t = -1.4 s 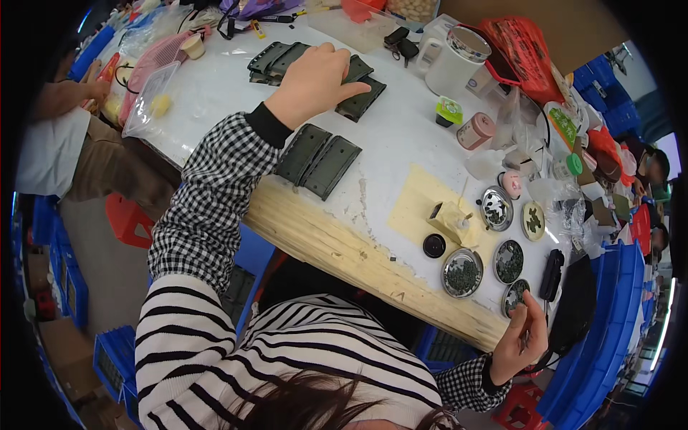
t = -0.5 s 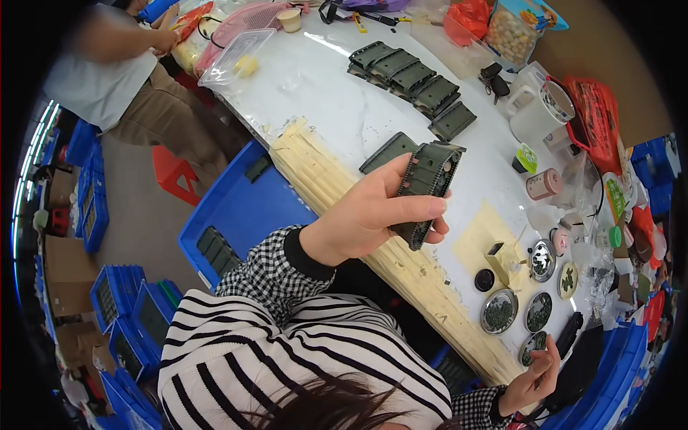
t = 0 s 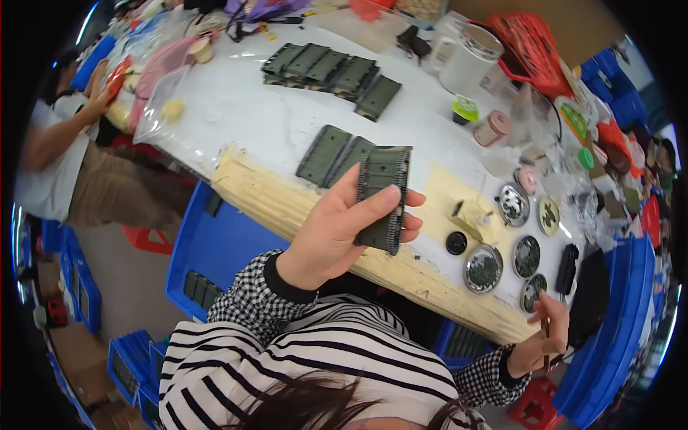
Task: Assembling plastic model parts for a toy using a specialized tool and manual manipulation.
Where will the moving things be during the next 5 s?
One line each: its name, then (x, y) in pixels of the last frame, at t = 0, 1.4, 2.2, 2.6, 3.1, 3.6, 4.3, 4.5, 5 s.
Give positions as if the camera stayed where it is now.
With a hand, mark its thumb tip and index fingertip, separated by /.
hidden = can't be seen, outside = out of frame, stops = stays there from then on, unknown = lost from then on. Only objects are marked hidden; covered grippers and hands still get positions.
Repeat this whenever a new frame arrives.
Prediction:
green camouflage toy tank hull: (383, 198) (440, 290) (439, 257) (422, 335) (426, 316) (431, 293) (409, 236) (405, 227) (412, 233)
metal tweezers: (546, 342) (494, 310) (477, 304) (470, 336) (472, 318) (495, 306) (504, 302) (504, 296) (507, 286)
left hand: (388, 190)/(397, 176) (438, 285)/(449, 258) (429, 237)/(445, 229) (414, 290)/(434, 310) (424, 316)/(438, 315) (429, 299)/(444, 289) (393, 217)/(418, 207) (402, 214)/(415, 197) (411, 222)/(420, 202)
right hand: (566, 347)/(545, 292) (435, 325)/(479, 316) (425, 304)/(470, 306) (436, 359)/(470, 348) (436, 336)/(468, 331) (450, 326)/(482, 313) (473, 312)/(494, 287) (492, 287)/(510, 266) (488, 272)/(492, 266)

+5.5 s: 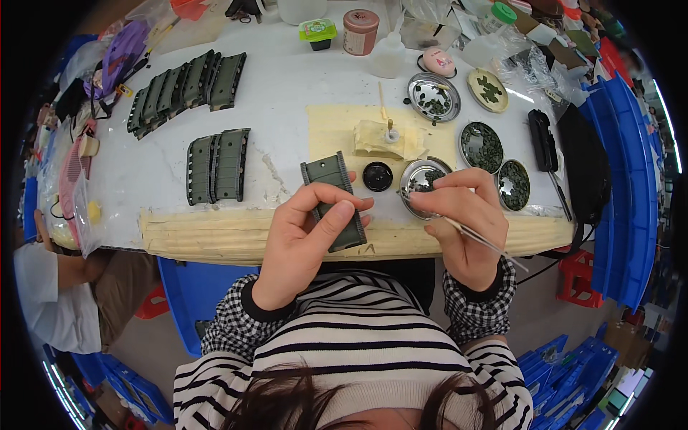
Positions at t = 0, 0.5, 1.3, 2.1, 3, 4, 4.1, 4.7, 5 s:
green camouflage toy tank hull: (333, 201) (345, 201) (345, 203) (303, 192) (305, 196) (313, 196) stops
metal tweezers: (462, 229) (435, 242) (426, 226) (434, 196) (447, 218) (429, 234) (428, 237) (424, 245) (426, 249)
left hand: (346, 202)/(357, 201) (339, 190)/(358, 199) (330, 188)/(360, 195) (309, 193)/(304, 149) (294, 184)/(301, 160) (303, 181)/(313, 162) (304, 181)/(314, 162) (307, 181)/(315, 164) (308, 186)/(314, 164)
right hand: (418, 224)/(419, 198) (384, 242)/(383, 207) (384, 225)/(375, 197) (400, 183)/(397, 176) (417, 205)/(403, 194) (392, 226)/(374, 206) (390, 226)/(375, 206) (385, 228)/(372, 212) (387, 234)/(375, 216)

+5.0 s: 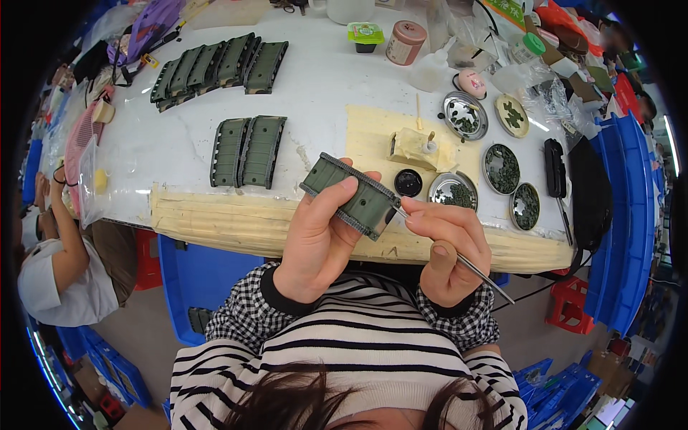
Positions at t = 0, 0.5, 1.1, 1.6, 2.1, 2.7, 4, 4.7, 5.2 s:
green camouflage toy tank hull: (350, 196) (353, 196) (356, 199) (351, 198) (350, 197) (338, 181) (388, 224) stops
metal tweezers: (455, 254) (453, 261) (447, 275) (443, 272) (479, 261) (481, 212) (485, 234) (464, 231) (462, 231)
left hand: (346, 183)/(350, 162) (345, 180)/(349, 159) (346, 185)/(350, 164) (344, 181)/(348, 160) (341, 183)/(346, 158) (342, 181)/(336, 143) (373, 199)/(396, 218) (367, 191)/(379, 226) (368, 193)/(382, 229)
right hand: (419, 237)/(412, 218) (418, 250)/(414, 226) (414, 256)/(413, 228) (406, 257)/(409, 229) (462, 262)/(448, 218) (459, 198)/(458, 193) (457, 224)/(438, 214) (437, 228)/(415, 212) (432, 224)/(411, 211)

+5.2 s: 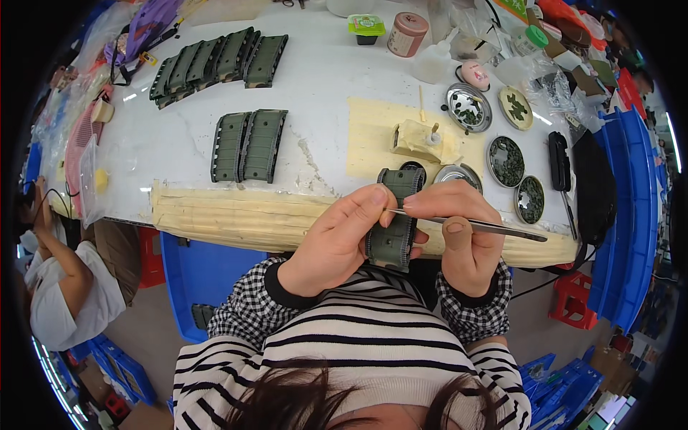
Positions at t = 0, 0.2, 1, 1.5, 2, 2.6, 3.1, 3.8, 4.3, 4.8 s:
green camouflage toy tank hull: (394, 218) (394, 218) (334, 182) (325, 174) (327, 175) (345, 180) (344, 180) (349, 181) stops
metal tweezers: (468, 225) (467, 224) (459, 196) (480, 214) (460, 196) (451, 244) (450, 239) (450, 260) (448, 267) (446, 265)
left hand: (371, 186)/(386, 223) (371, 185)/(384, 224) (343, 185)/(346, 148) (320, 165)/(331, 146) (317, 163)/(334, 147) (338, 168)/(353, 152) (339, 168)/(354, 154) (346, 173)/(353, 151) stops
right hand: (437, 217)/(415, 204) (439, 215)/(414, 207) (431, 181)/(427, 176) (450, 189)/(437, 186) (431, 181)/(428, 178) (410, 234)/(394, 215) (409, 227)/(394, 212) (403, 248)/(395, 224) (399, 260)/(395, 229) (398, 262)/(394, 225)

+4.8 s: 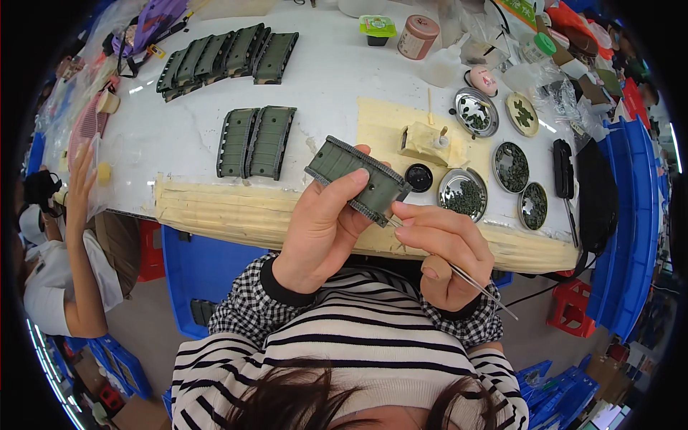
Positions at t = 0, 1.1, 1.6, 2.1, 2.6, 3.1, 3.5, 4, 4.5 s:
green camouflage toy tank hull: (358, 181) (353, 135) (383, 164) (399, 287) (384, 230) (371, 216) (354, 199) (368, 195) (367, 191)
metal tweezers: (451, 268) (496, 263) (482, 243) (462, 277) (522, 180) (512, 163) (517, 161) (420, 256) (437, 263)
left hand: (355, 173)/(364, 150) (295, 122)/(376, 137) (316, 149)/(384, 153) (378, 294)/(410, 260) (383, 248)/(403, 203) (372, 227)/(384, 181) (357, 204)/(342, 134) (377, 196)/(388, 192) (363, 172)/(375, 195)
right hand: (403, 263)/(401, 226) (497, 276)/(483, 214) (404, 242)/(460, 236) (404, 310)/(448, 276) (523, 168)/(522, 162) (513, 164)/(516, 157) (522, 161)/(518, 148) (406, 217)/(383, 174) (401, 208)/(402, 180)

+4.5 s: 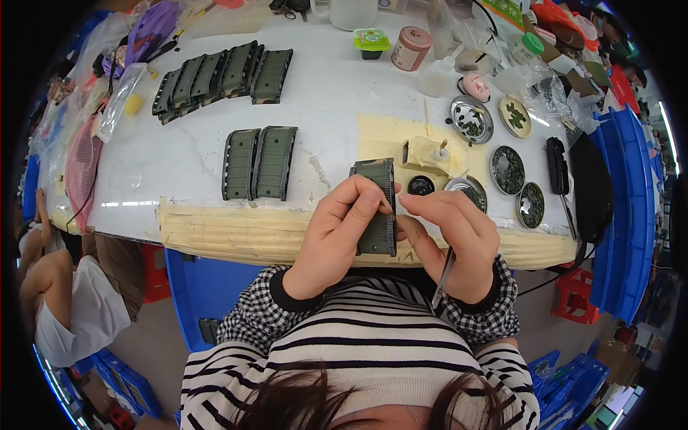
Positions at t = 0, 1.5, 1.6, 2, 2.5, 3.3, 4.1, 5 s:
green camouflage toy tank hull: (374, 207) (387, 216) (388, 217) (390, 221) (385, 221) (364, 214) (360, 211) (379, 217)
metal tweezers: (446, 271) (444, 243) (441, 245) (436, 256) (455, 265) (539, 214) (548, 211) (440, 265)
left hand: (369, 189)/(382, 211) (385, 227)/(353, 153) (390, 229)/(361, 154) (392, 233)/(365, 159) (385, 229)/(335, 149) (373, 212)/(359, 162) (368, 206)/(344, 150) (376, 212)/(388, 219)
right hand: (408, 222)/(409, 196) (424, 199)/(427, 184) (429, 204)/(426, 186) (436, 214)/(430, 187) (425, 216)/(424, 190) (527, 206)/(531, 198) (534, 202)/(536, 201) (399, 221)/(404, 210)

